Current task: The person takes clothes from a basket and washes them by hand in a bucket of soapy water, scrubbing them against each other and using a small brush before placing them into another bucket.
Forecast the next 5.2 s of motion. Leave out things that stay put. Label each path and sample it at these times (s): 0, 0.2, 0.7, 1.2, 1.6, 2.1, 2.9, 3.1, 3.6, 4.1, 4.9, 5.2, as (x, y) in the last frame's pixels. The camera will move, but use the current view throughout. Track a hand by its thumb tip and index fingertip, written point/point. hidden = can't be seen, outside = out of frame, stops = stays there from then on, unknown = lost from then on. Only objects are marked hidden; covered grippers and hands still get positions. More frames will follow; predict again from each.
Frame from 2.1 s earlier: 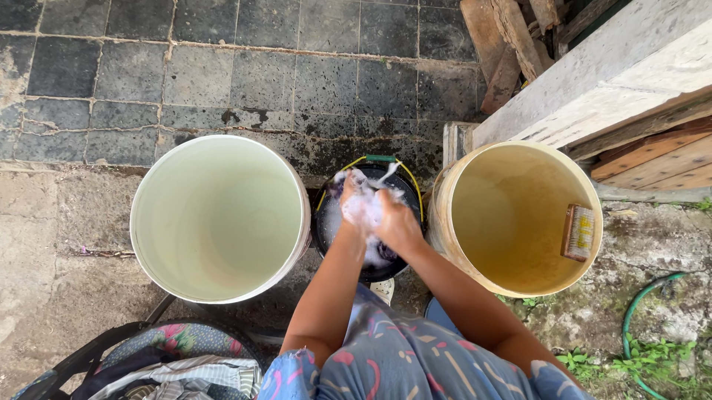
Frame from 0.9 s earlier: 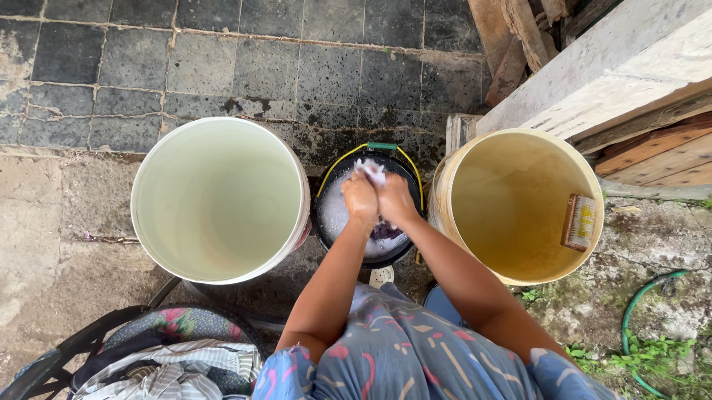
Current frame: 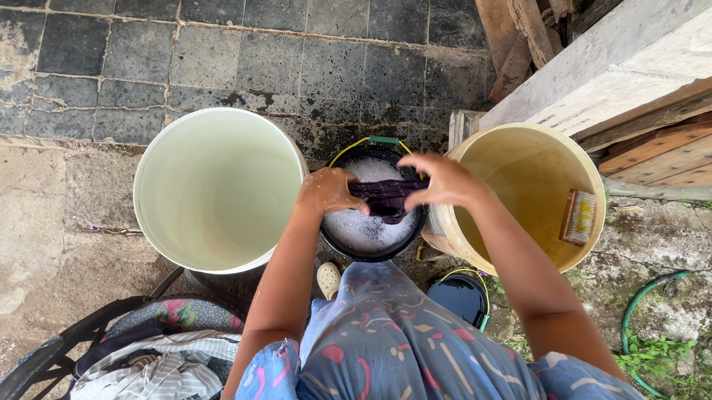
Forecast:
dark purple ribbed garment: (384, 197) (374, 202) (381, 190) (385, 195) (366, 198) (382, 211) (377, 199) (364, 189) (372, 204) (371, 181) (378, 195) (374, 193)
left hand: (366, 213)/(354, 186) (350, 186)/(345, 174) (370, 175)/(353, 171) (356, 195)/(377, 197) (338, 169)/(364, 176) (352, 175)/(389, 191) (376, 183)/(381, 186) (356, 174)/(368, 179) (351, 163)/(359, 164) (320, 161)/(356, 175) (344, 158)/(377, 162) (331, 164)/(332, 174)
right hand: (405, 209)/(400, 164) (412, 212)/(410, 199) (414, 170)/(411, 161) (387, 182)/(384, 165) (353, 229)/(359, 204) (368, 173)/(378, 176) (369, 182)/(372, 174) (366, 187)/(377, 159) (371, 182)/(371, 194) (346, 191)/(379, 160) (367, 164)/(368, 145) (373, 156)/(369, 139)

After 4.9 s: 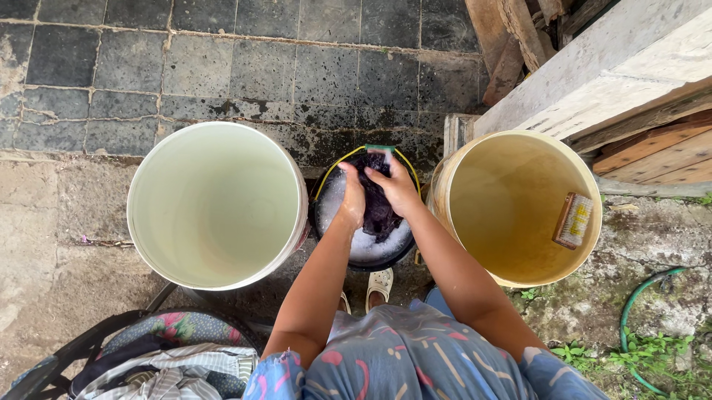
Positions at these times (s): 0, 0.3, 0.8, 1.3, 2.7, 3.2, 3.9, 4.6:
dark purple ribbed garment: (377, 200) (373, 198) (360, 192) (357, 186) (367, 201) (360, 203) (378, 176) (367, 195)
left hand: (341, 164)/(375, 166) (329, 170)/(329, 180) (340, 172)/(357, 172) (325, 174)/(371, 176) (354, 213)/(359, 191) (364, 209)/(346, 202) (396, 200)/(371, 145) (365, 213)/(350, 172)
right hand: (365, 170)/(366, 150) (371, 162)/(367, 145) (353, 205)/(369, 195) (359, 185)/(367, 176) (378, 187)/(382, 177) (369, 216)/(373, 197) (382, 195)/(390, 182) (375, 205)/(378, 182)

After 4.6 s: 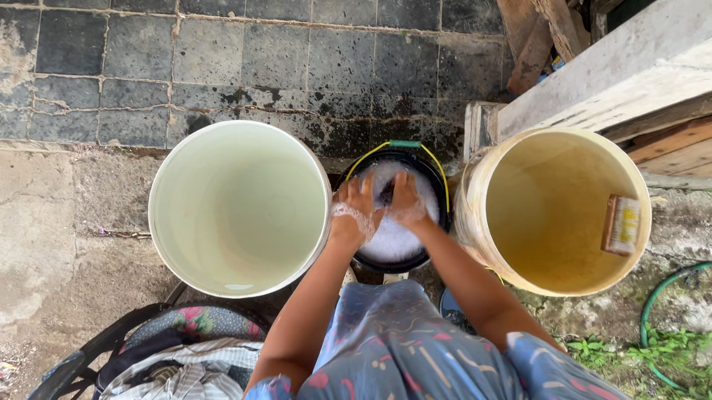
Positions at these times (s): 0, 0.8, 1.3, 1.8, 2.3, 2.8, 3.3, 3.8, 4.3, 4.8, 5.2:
dark purple ribbed garment: (385, 194) (431, 193) (427, 179) (389, 196) (382, 204) (404, 214) (396, 210) (398, 205) (403, 214) (406, 225) (399, 228)
left hand: (384, 215)/(369, 172) (429, 223)/(403, 158) (415, 193)/(402, 183) (396, 197)/(382, 169) (371, 207)/(373, 213) (357, 187)/(405, 181) (368, 189)/(396, 187) (375, 185)/(398, 184) (387, 189)/(411, 192) (386, 204)/(417, 207) (414, 206)/(407, 200)
right hand: (391, 203)/(396, 179) (439, 175)/(436, 161) (448, 154)/(445, 131) (393, 210)/(388, 187) (407, 209)/(392, 195) (426, 223)/(422, 207) (418, 233)/(440, 200) (409, 227)/(408, 210) (437, 188)/(404, 196) (432, 188)/(412, 154) (384, 194)/(383, 168)

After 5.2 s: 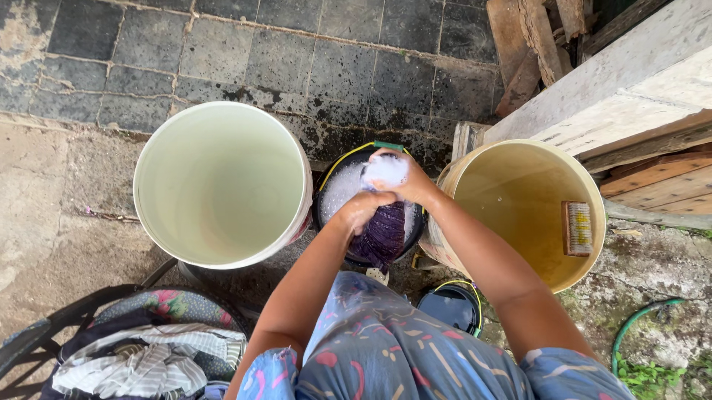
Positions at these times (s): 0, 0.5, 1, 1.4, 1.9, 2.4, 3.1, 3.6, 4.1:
dark purple ribbed garment: (380, 217) (373, 199) (253, 151) (239, 181) stops
small lilac garment: hidden outside outside outside outside outside outside (41, 297) outside
left hand: (398, 201)/(393, 197) (401, 188)/(383, 175) (258, 162)/(239, 145) (205, 225)/(176, 220) (149, 378)/(124, 388) outside outside outside (122, 382)/(45, 394)
right hand: (371, 186)/(372, 163) (368, 158)/(368, 149) (247, 143)/(257, 133) (231, 205)/(217, 174) (195, 321)/(177, 315) (188, 368)/(184, 363) (43, 341)/(38, 351) (59, 225)/(45, 225) (91, 342)/(63, 363)

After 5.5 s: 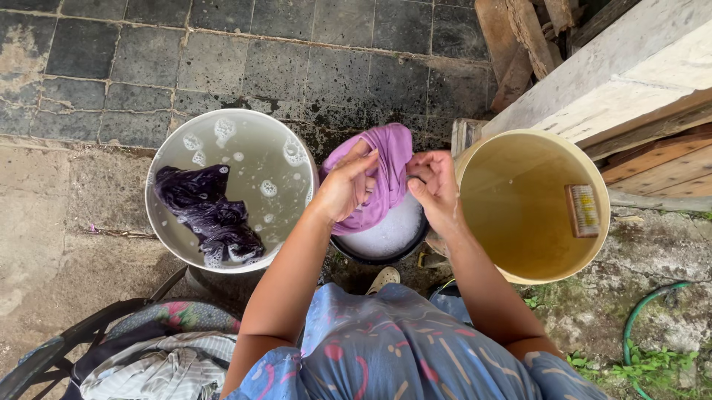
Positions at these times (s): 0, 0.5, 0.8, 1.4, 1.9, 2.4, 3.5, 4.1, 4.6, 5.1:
small lilac garment: (373, 178) (383, 162) (396, 183) (400, 176) (377, 188) (374, 184) (394, 201) (376, 215) (380, 216) (364, 212)
left hand: (371, 155)/(386, 139) (380, 171)/(363, 149) (356, 179)/(346, 172) (372, 177)/(375, 171) (373, 174)/(352, 125) (380, 197)/(377, 135) (375, 164)/(371, 180) (373, 198)/(370, 194) (357, 216)/(356, 212) (361, 210)/(360, 201)
right hand: (407, 182)/(415, 161) (418, 167)/(414, 162) (420, 155)/(417, 151) (440, 145)/(434, 144) (405, 177)/(388, 181) (396, 193)/(390, 187) (409, 180)/(405, 177) (390, 198)/(394, 196) (361, 215)/(364, 210) (366, 205)/(365, 201)

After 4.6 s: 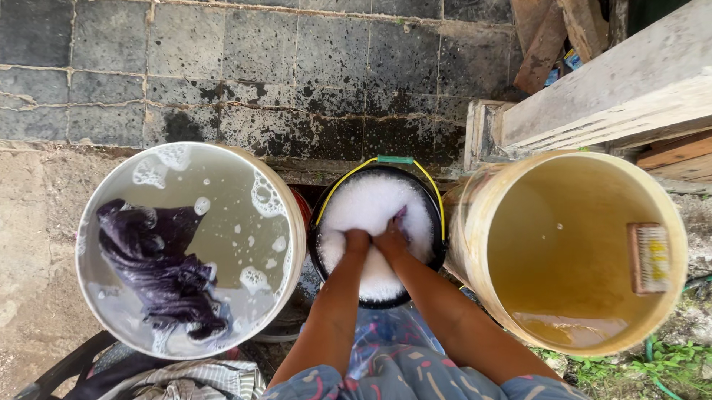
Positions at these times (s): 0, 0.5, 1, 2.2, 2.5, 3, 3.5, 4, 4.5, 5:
small lilac garment: (395, 226) (378, 236) (392, 252) (394, 222) (400, 224) (372, 221) (373, 232) (386, 216) (382, 228) (386, 236)
small wooden scrub brush: (649, 258) (649, 258) (649, 258) (599, 233) (500, 209) (395, 222) (398, 236) (386, 265) (416, 229) (405, 223)
left hand: (368, 224)/(366, 218) (374, 229)/(372, 216) (403, 223)/(405, 218) (385, 194)/(392, 197) (382, 196)/(403, 199) (345, 210)/(377, 196) (328, 215)/(390, 200) (331, 224)/(388, 206) (335, 236)/(394, 212) (340, 230)/(393, 200)
right hand: (373, 224)/(375, 216) (380, 229)/(379, 221) (430, 222)/(428, 202) (596, 199)/(579, 196) (514, 175)/(490, 165) (380, 221)/(381, 189) (387, 222)/(383, 198) (377, 245)/(368, 219) (396, 229)/(397, 203) (397, 225)/(396, 188)

